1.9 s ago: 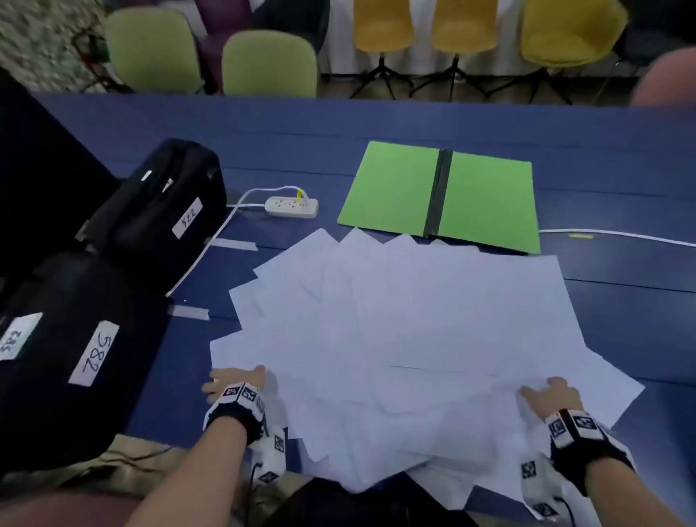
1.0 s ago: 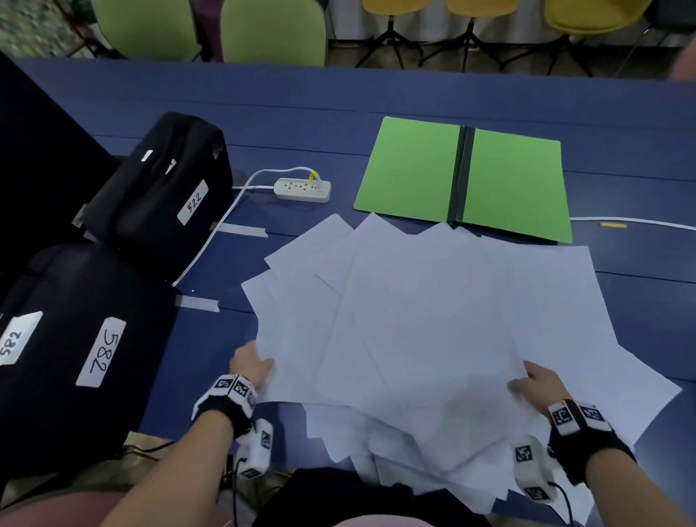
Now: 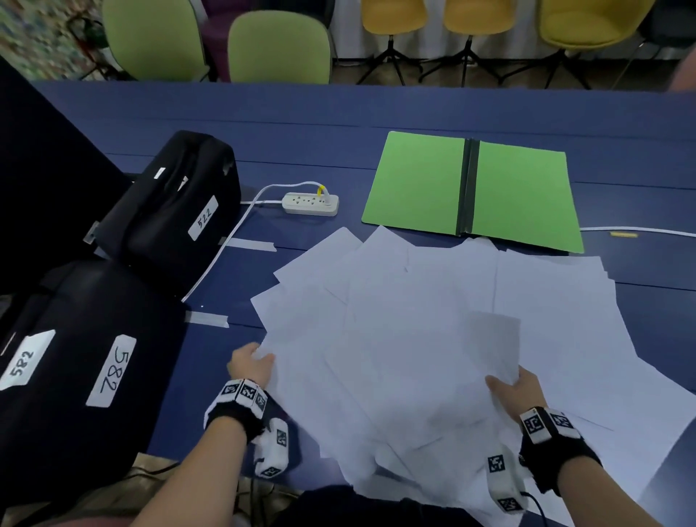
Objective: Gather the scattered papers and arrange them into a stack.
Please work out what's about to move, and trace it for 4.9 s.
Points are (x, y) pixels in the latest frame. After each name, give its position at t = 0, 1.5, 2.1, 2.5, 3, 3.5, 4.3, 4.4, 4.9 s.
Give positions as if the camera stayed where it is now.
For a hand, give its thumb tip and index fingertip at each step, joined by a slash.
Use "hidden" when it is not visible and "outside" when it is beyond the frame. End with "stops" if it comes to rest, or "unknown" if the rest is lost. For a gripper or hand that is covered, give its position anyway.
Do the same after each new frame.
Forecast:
bunch of white paper sheets: (430, 362) (454, 368) (454, 369) (450, 367) (453, 365) (454, 365) (476, 366) (480, 362) (473, 346)
left hand: (270, 358)/(266, 354) (366, 378)/(361, 371) (403, 374)/(372, 373) (382, 379)/(368, 369) (378, 382)/(365, 371) (379, 386)/(371, 374) (374, 385)/(351, 365) (374, 384)/(352, 366) (376, 380)/(364, 377)
right hand: (492, 381)/(495, 375) (554, 406)/(541, 390) (554, 388)/(576, 369) (584, 389)/(590, 380) (609, 392)/(625, 390) (596, 397)/(607, 385) outside/(681, 379) outside outside

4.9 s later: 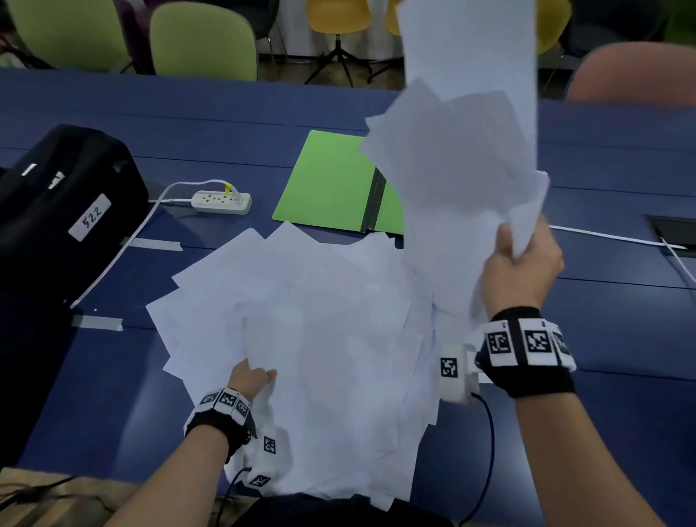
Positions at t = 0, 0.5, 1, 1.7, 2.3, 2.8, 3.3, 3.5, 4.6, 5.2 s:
bunch of white paper sheets: (343, 337) (333, 332) (326, 351) (323, 350) (330, 345) (325, 349) (332, 349) (332, 350) (287, 320) (335, 353)
left hand: (270, 375)/(263, 372) (266, 335)/(255, 354) (286, 360)/(278, 355) (250, 356)/(248, 354) (283, 350)/(271, 347) (199, 354)/(158, 373) (230, 328)/(213, 335) (224, 327)/(212, 331) (84, 212)/(95, 210) (240, 323)/(237, 334)
right hand: (509, 239)/(505, 214) (423, 297)/(431, 295) (385, 366)/(390, 367) (429, 365)/(428, 354) (387, 344)/(393, 354) (400, 368)/(410, 363) (401, 370)/(412, 365) (401, 369)/(412, 364) (402, 372)/(406, 373) (407, 349)/(429, 361)

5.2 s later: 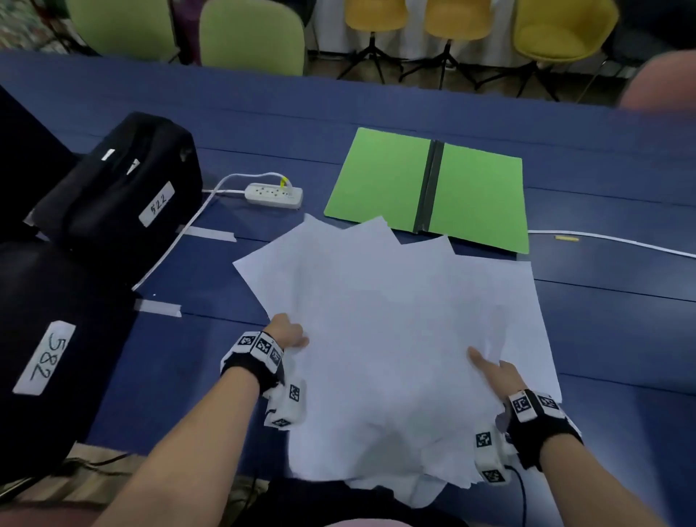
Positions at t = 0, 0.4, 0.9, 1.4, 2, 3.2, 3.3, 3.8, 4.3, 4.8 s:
bunch of white paper sheets: (394, 353) (393, 341) (396, 337) (395, 339) (399, 344) (398, 342) (398, 342) (391, 338) (398, 335) (391, 343)
left hand: (300, 317)/(294, 327) (344, 338)/(328, 328) (281, 326)/(248, 333) (308, 328)/(285, 330) (319, 329)/(310, 331) (353, 338)/(320, 320) (341, 322)/(322, 322) (317, 324)/(284, 310) (302, 323)/(298, 322) (323, 317)/(300, 327)
right hand: (470, 353)/(488, 367) (449, 382)/(458, 377) (469, 373)/(477, 372) (468, 378)/(473, 376) (469, 381)/(471, 378) (444, 347)/(459, 362) (443, 363)/(461, 366) (446, 353)/(466, 340) (464, 365)/(467, 358) (463, 336)/(500, 324)

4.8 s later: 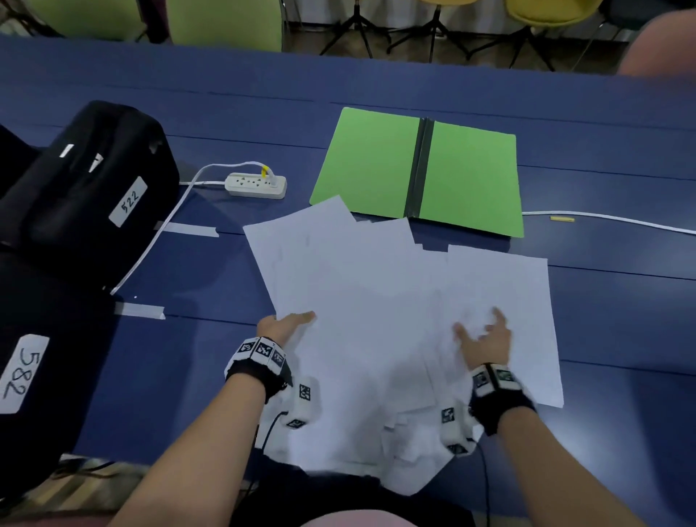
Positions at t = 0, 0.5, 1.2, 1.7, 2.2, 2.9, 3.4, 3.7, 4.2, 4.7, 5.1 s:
bunch of white paper sheets: (383, 337) (384, 341) (367, 339) (371, 338) (363, 339) (364, 348) (389, 299) (381, 292) (380, 286) (360, 353) (354, 348)
left hand: (312, 314)/(290, 324) (320, 325)/(291, 332) (301, 334)/(277, 341) (275, 331)/(268, 320) (276, 342)/(280, 337) (268, 354)/(266, 350) (274, 346)/(271, 343) (285, 346)/(285, 340) (292, 343)/(284, 334) (311, 319)/(291, 331) (309, 330)/(293, 334)
right hand: (456, 327)/(494, 312) (497, 365)/(506, 355) (481, 312)/(479, 324) (479, 334)/(480, 327) (453, 333)/(459, 332) (479, 334)/(490, 338) (563, 212)/(566, 221) (520, 144)/(525, 151) (514, 60)/(522, 58) (421, 344)/(432, 335) (411, 356)/(418, 350)

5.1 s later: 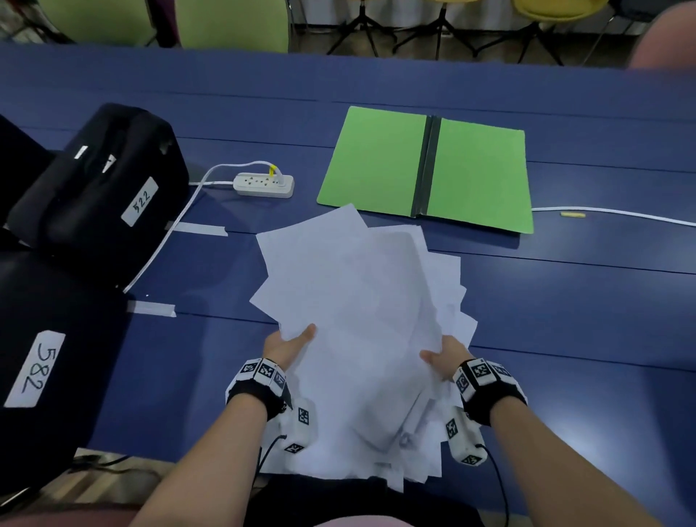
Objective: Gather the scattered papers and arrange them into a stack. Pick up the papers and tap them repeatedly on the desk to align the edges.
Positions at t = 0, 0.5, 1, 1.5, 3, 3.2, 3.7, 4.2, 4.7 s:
bunch of white paper sheets: (362, 346) (362, 344) (365, 347) (377, 336) (383, 344) (377, 347) (379, 333) (371, 329) (387, 181)
left hand: (318, 327)/(301, 331) (292, 355)/(287, 347) (314, 341)/(300, 336) (315, 326)/(293, 323) (314, 329)/(303, 326) (315, 332)/(309, 327) (329, 329)/(317, 333) (321, 346)/(319, 344) (336, 250)/(331, 245)
right hand: (420, 353)/(427, 347) (424, 287)/(452, 267) (415, 334)/(418, 329) (443, 324)/(453, 313) (450, 321)/(462, 339) (424, 349)/(442, 348) (434, 366)/(435, 342) (428, 356)/(437, 331) (464, 248)/(486, 236)

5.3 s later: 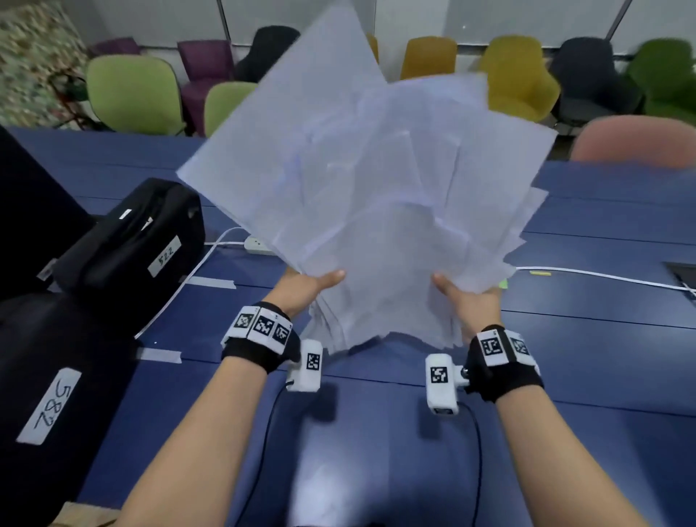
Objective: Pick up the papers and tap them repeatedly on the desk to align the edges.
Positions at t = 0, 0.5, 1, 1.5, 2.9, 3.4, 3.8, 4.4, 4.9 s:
bunch of white paper sheets: (381, 201) (387, 244) (401, 193) (385, 238) (389, 260) (403, 224) (393, 270) (410, 277) (409, 283)
left hand: (340, 271)/(319, 261) (336, 285)/(317, 273) (361, 262)/(351, 250) (355, 272)/(331, 252) (351, 285)/(342, 252) (357, 246)/(349, 226) (341, 218)/(325, 212) (353, 198)/(355, 211) (369, 211)/(354, 233)
right hand: (437, 275)/(463, 269) (439, 298)/(456, 286) (427, 267)/(445, 253) (438, 291)/(453, 285) (436, 294)/(448, 275) (442, 262)/(460, 255) (436, 291)/(449, 276) (437, 297)/(446, 274) (441, 297)/(447, 276)

